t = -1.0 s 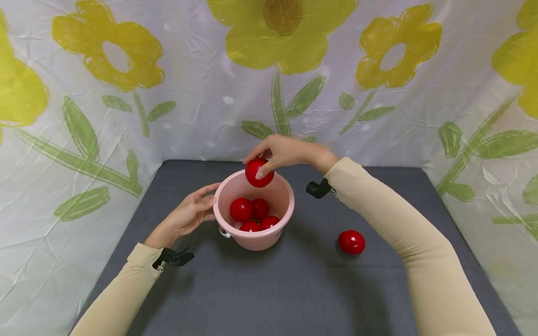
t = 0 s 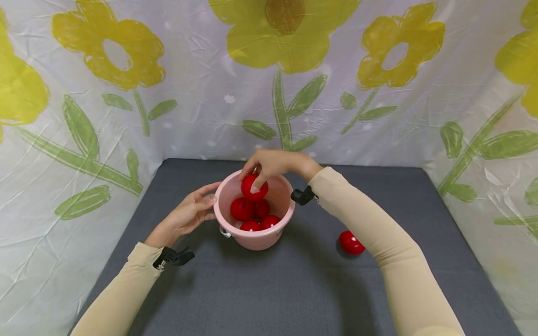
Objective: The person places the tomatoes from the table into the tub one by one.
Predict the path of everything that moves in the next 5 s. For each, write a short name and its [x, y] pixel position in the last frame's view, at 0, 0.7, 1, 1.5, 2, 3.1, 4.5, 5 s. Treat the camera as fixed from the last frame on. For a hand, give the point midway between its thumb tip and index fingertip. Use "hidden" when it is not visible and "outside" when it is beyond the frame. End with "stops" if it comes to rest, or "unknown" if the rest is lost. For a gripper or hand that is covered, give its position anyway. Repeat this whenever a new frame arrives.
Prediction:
red tomato: [254, 187] [256, 197] [262, 210] stops
red tomato: [352, 243] [352, 243] [352, 243] [352, 243] [352, 243] [352, 243] [347, 199] [320, 181]
right hand: [241, 184] [242, 194] [241, 191] [250, 184] [298, 182] [342, 236] [338, 195] [311, 174]

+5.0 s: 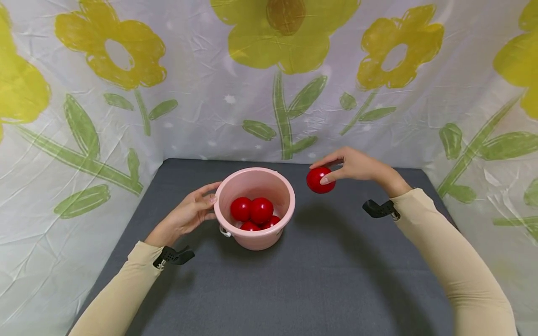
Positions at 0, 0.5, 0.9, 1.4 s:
red tomato: [320, 180] [286, 167] [261, 169] [244, 184]
right hand: [310, 174] [274, 163] [248, 166] [231, 181]

